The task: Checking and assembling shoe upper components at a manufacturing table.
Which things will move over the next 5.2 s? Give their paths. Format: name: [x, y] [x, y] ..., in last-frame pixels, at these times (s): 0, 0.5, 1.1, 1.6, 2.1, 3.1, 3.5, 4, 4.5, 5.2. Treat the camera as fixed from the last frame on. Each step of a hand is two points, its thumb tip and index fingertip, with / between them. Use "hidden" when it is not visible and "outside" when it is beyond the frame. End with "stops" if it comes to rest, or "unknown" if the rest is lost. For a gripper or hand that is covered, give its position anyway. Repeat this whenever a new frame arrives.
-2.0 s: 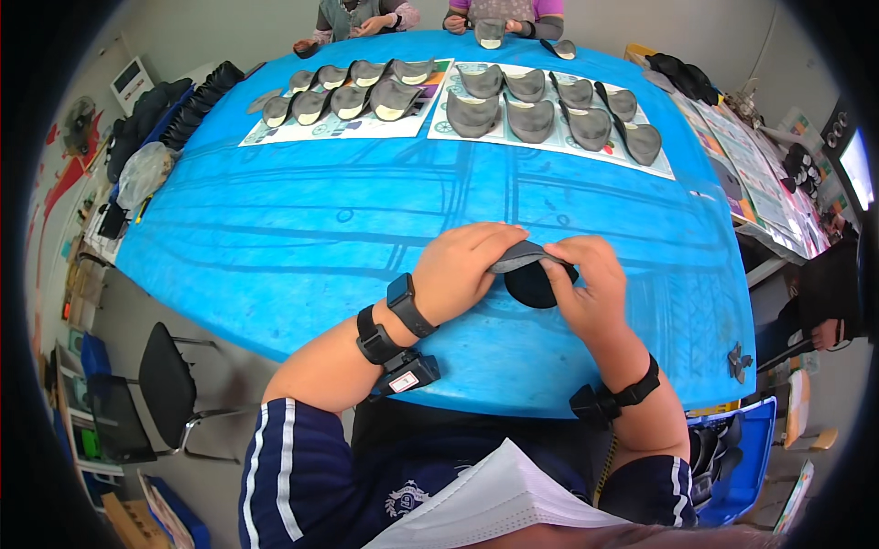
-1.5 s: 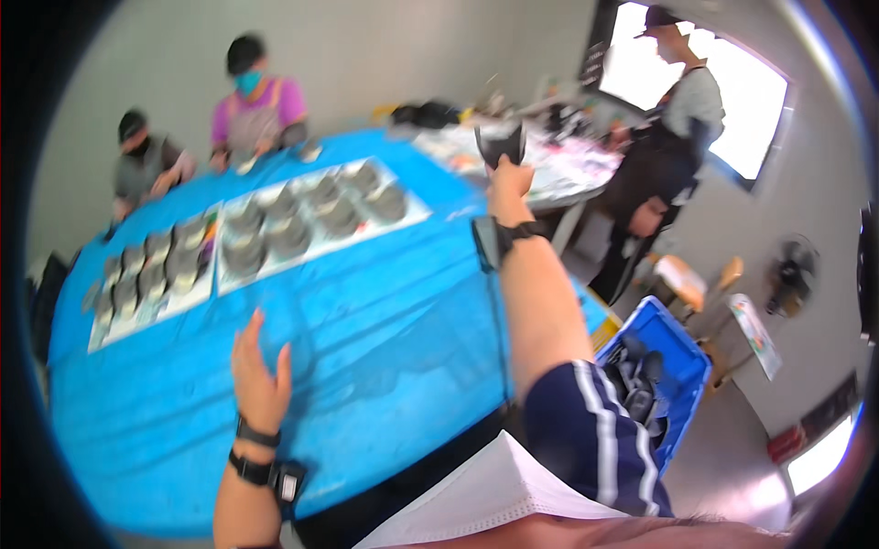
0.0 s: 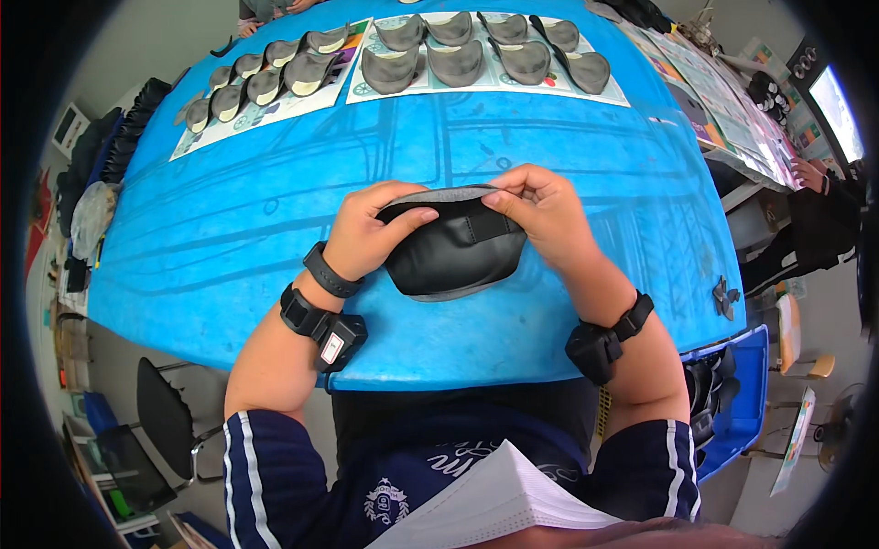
black shoe upper with gray lining: [452, 243] [453, 248] [453, 249] [451, 241] [777, 103] [444, 169] [448, 189] [449, 190] [446, 198] [431, 203]
left hand: [430, 215]/[430, 197] [429, 216]/[432, 200] [433, 220]/[436, 203] [431, 217]/[429, 199] [388, 160]/[353, 114] [378, 153]/[386, 146] [399, 175]/[400, 156] outside [437, 201]/[436, 179] [411, 185]/[410, 178]
right hand: [486, 196]/[489, 192] [487, 209]/[484, 190] [484, 218]/[490, 145] [485, 213]/[483, 163] [743, 88]/[743, 98] [477, 166]/[478, 162] [486, 167]/[480, 175] [494, 170]/[492, 179] [481, 177]/[474, 183] [757, 113]/[764, 138]

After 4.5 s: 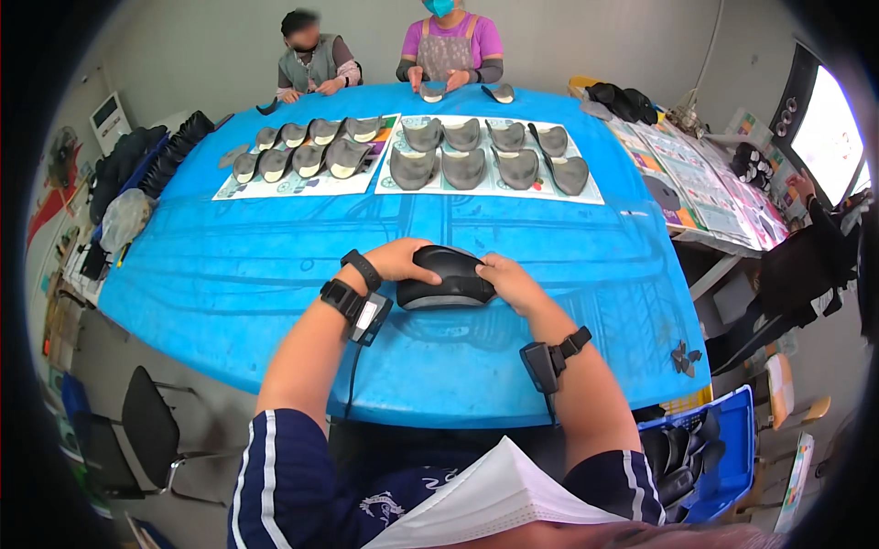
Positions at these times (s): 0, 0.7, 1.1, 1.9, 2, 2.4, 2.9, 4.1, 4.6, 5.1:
black shoe upper with gray lining: [446, 279] [435, 282] [434, 283] [447, 282] [448, 278] [451, 264] [449, 263] [760, 514] [740, 369] [451, 220]
left hand: [439, 280]/[440, 263] [421, 266]/[420, 261] [423, 266]/[421, 260] [428, 256]/[431, 255] [429, 254]/[433, 251] [418, 246]/[428, 248] [413, 239]/[425, 247] [144, 379]/[136, 358] [180, 316]/[187, 298] [395, 203]/[434, 203]
right hand: [475, 264]/[470, 269] [704, 191]/[718, 210] [453, 188]/[461, 141] [478, 260]/[478, 255] [481, 258]/[480, 252] [489, 249]/[491, 237] [481, 256]/[476, 252] [750, 490]/[755, 497] [731, 386]/[727, 373] [468, 238]/[474, 226]

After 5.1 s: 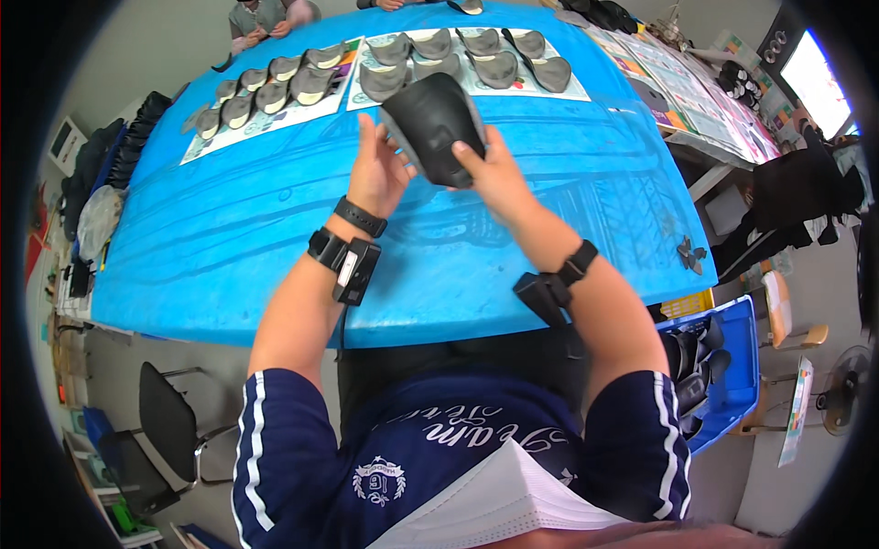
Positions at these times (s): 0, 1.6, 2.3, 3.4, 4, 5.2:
black shoe upper with gray lining: [434, 128] [428, 182] [426, 185] [457, 163] [471, 154] [744, 384]
left hand: [371, 117]/[413, 113] [402, 168]/[413, 145] [405, 172]/[415, 153] [429, 182]/[438, 158] [430, 179]/[426, 130] [404, 172]/[400, 132]
right hand: [455, 143]/[459, 132] [465, 194]/[466, 170] [462, 196]/[464, 185] [457, 184]/[450, 173] [518, 162]/[525, 153] [739, 390]/[728, 384]

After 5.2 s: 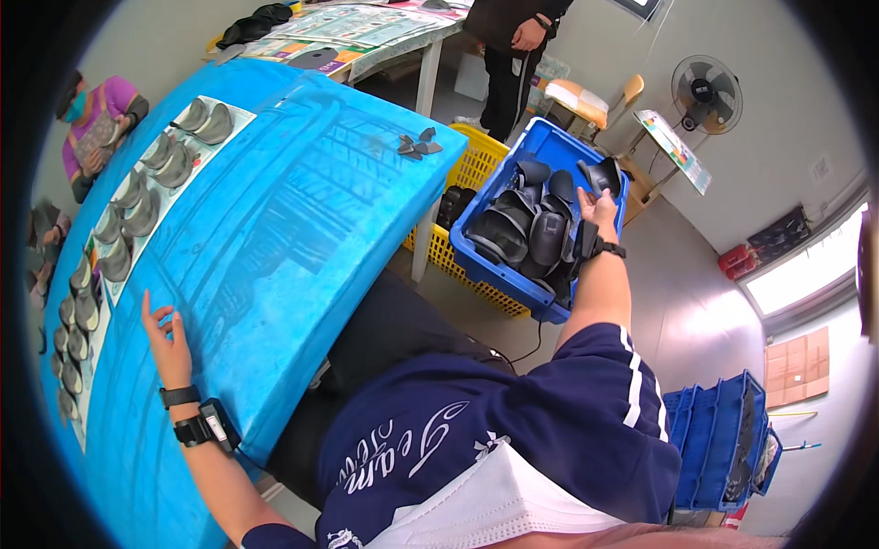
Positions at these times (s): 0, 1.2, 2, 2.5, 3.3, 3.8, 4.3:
left hand: [171, 314]/[145, 289] [187, 308]/[182, 294] [194, 309]/[190, 296] [189, 314]/[189, 299] [188, 307]/[194, 325] [199, 311]/[202, 312] [197, 306]/[198, 324]
right hand: [599, 186]/[587, 191] [673, 515]/[725, 501] [529, 402]/[563, 365] [212, 208]/[208, 202] [196, 223]/[208, 229] [207, 185]/[220, 202] [200, 211]/[203, 219]

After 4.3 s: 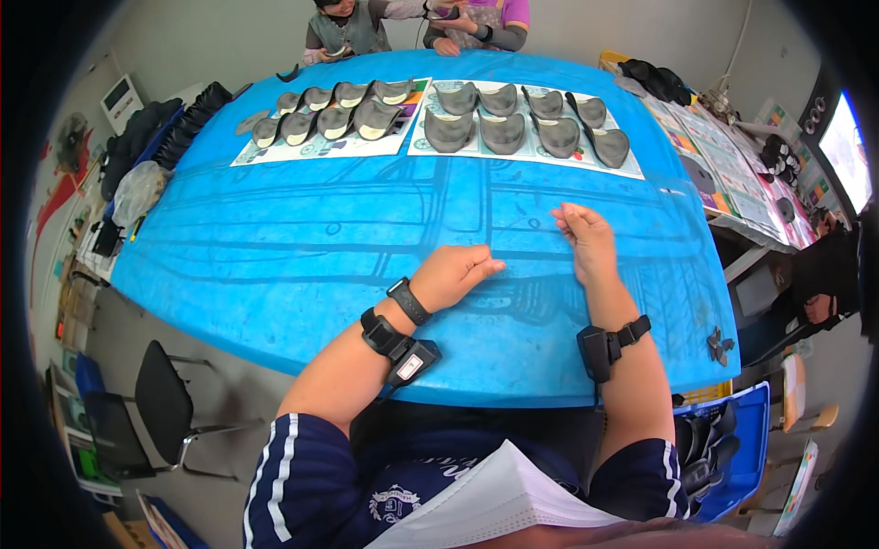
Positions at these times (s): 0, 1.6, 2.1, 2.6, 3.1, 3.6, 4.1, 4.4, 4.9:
left hand: [501, 266]/[479, 272] [168, 438]/[195, 441] [248, 291]/[253, 286] [252, 298]/[266, 326] [326, 361]/[307, 364] [288, 317]/[303, 337] [293, 285]/[293, 279] [338, 237]/[325, 244] [343, 184]/[338, 164]
right hand: [565, 204]/[557, 209] [455, 213]/[459, 183] [575, 189]/[565, 187] [428, 373]/[454, 378] [443, 384]/[452, 377] [590, 367]/[613, 367] [683, 316]/[685, 314] [586, 309]/[594, 310] [757, 330]/[790, 347]

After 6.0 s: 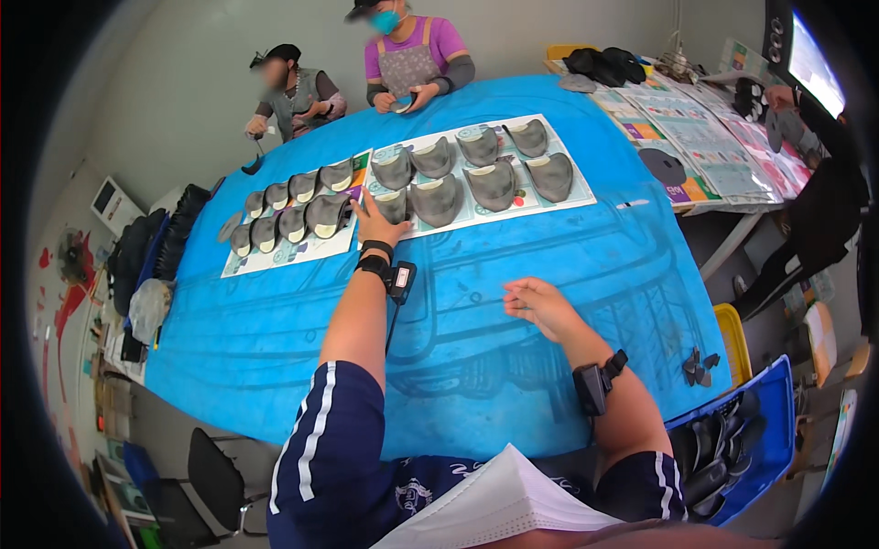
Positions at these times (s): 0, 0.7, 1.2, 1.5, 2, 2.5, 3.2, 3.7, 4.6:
gray curved shoe piece with cream tip: [389, 207] [303, 290] [274, 321] stops
gray curved shoe piece with cream tip: [437, 202] [437, 202] [437, 202] [437, 202] [435, 191] [375, 288] [338, 346] [252, 387] [236, 339]
left hand: [407, 224]/[359, 185] [311, 310]/[265, 268] [319, 286]/[266, 246] [432, 225]/[383, 177] [450, 207]/[408, 166] [379, 317]/[337, 258] [352, 374]/[299, 327] [266, 396]/[221, 382] [254, 344]/[205, 338]
right hand: [515, 287]/[505, 288] [521, 284]/[513, 284] [520, 287]/[512, 287] [513, 292]/[505, 290] [497, 298]/[489, 295] [603, 476]/[588, 498] [527, 531]/[516, 546] [544, 341]/[530, 333] [541, 271]/[533, 268]

